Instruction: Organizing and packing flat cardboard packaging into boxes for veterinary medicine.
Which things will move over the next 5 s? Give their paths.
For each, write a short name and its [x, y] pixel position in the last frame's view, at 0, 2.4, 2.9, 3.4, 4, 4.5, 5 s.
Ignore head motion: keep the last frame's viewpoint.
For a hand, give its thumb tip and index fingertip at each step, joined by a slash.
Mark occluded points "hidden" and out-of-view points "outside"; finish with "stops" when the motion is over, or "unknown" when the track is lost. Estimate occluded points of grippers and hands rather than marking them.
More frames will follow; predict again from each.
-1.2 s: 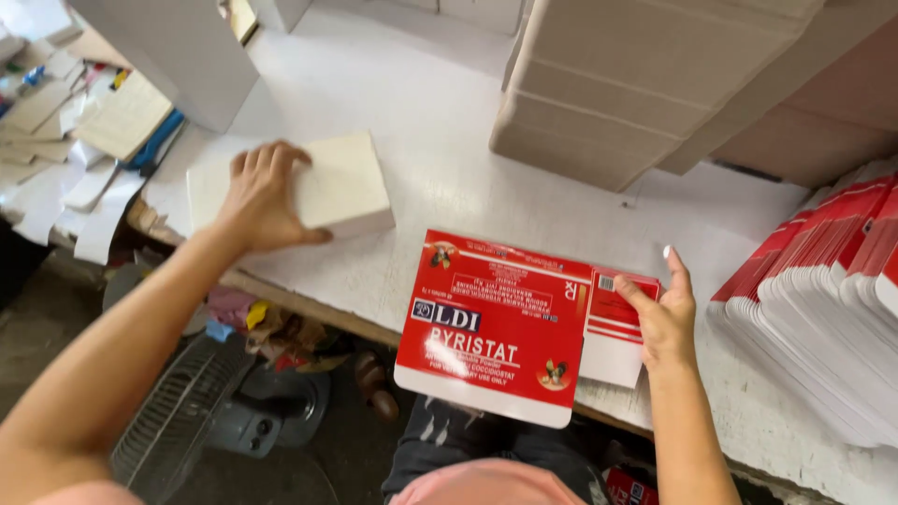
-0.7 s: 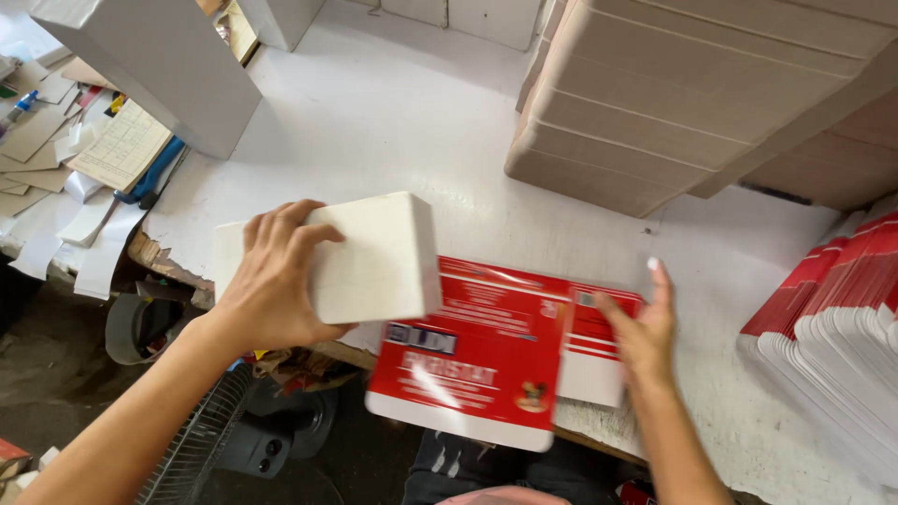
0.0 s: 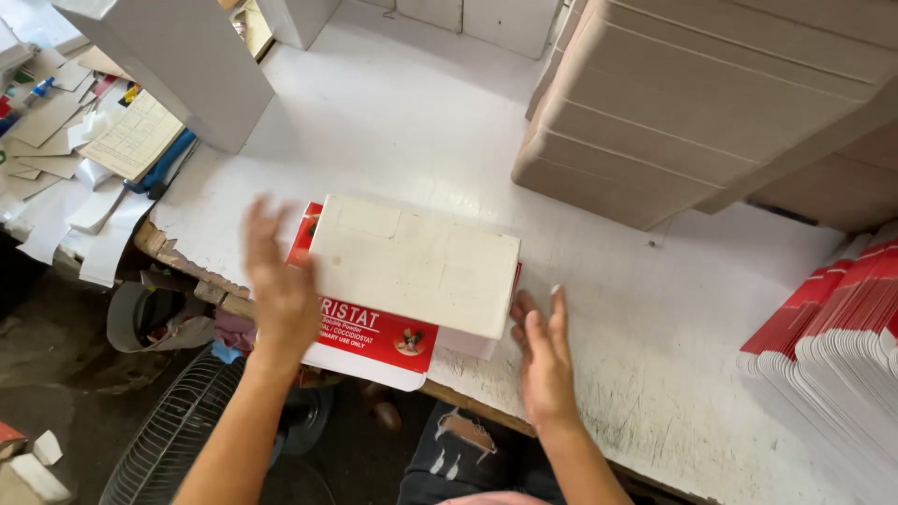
bundle of flat red Pyristat cartons: hidden outside hidden [508, 450] outside outside outside
left hand: [328, 262]/[303, 210] outside [735, 425]/[736, 323] [390, 410]/[369, 376] [887, 398]/[830, 247] outside [756, 279]/[760, 252]

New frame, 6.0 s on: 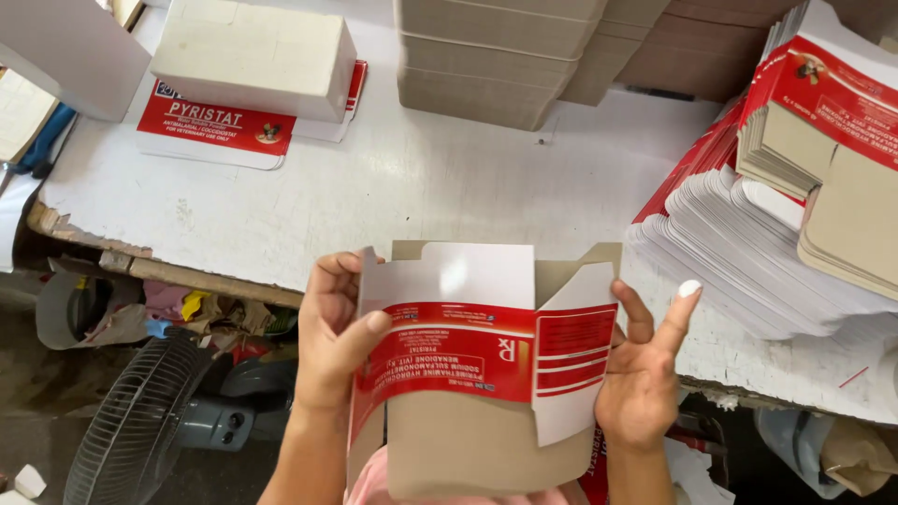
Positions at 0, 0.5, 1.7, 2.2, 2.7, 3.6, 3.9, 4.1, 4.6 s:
red and white Pyristat carton: [477, 368] [490, 391] [498, 330] [498, 331] [471, 328] [491, 341] [486, 341] [483, 352] [504, 365]
left hand: [376, 310]/[360, 262] [379, 317]/[405, 310] [431, 299]/[404, 253] [433, 301]/[396, 256] [408, 283]/[392, 253] [458, 306]/[426, 245] [470, 318]/[423, 243] [465, 320]/[419, 237] [475, 320]/[434, 273]
right hand: [666, 352]/[695, 285] [624, 385]/[649, 292] [585, 307]/[605, 262] [443, 285]/[432, 243] [550, 271]/[583, 217] [508, 270]/[510, 218] [496, 290]/[501, 232] [522, 339]/[519, 292] [620, 294]/[627, 242]

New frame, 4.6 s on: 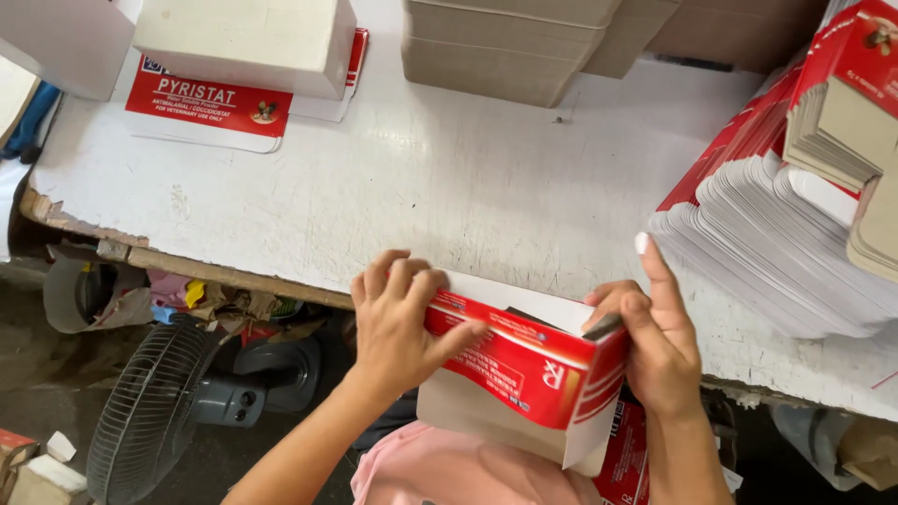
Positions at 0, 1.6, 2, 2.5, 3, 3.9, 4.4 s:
red and white Pyristat carton: [512, 372] [503, 346] hidden hidden hidden hidden hidden
red and white Pyristat carton: hidden [882, 131] [479, 333] [491, 341] [482, 341] [496, 335] [497, 336]
left hand: [481, 324]/[437, 275] [521, 334]/[523, 290] [312, 252]/[417, 224] [396, 250]/[390, 240] [358, 260]/[385, 243] [443, 329]/[388, 254] [446, 329]/[394, 255]
right hand: [636, 297]/[644, 239] [849, 288]/outside [627, 293]/[685, 218] [633, 295]/[669, 239] [620, 280]/[605, 268] outside outside

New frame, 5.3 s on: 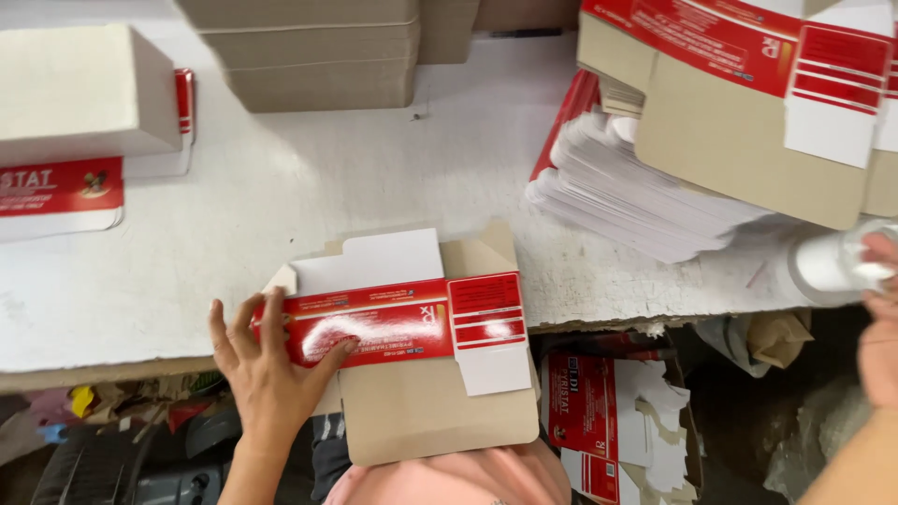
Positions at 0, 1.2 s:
right hand: [857, 274]/[841, 252] [321, 310]/[287, 278]

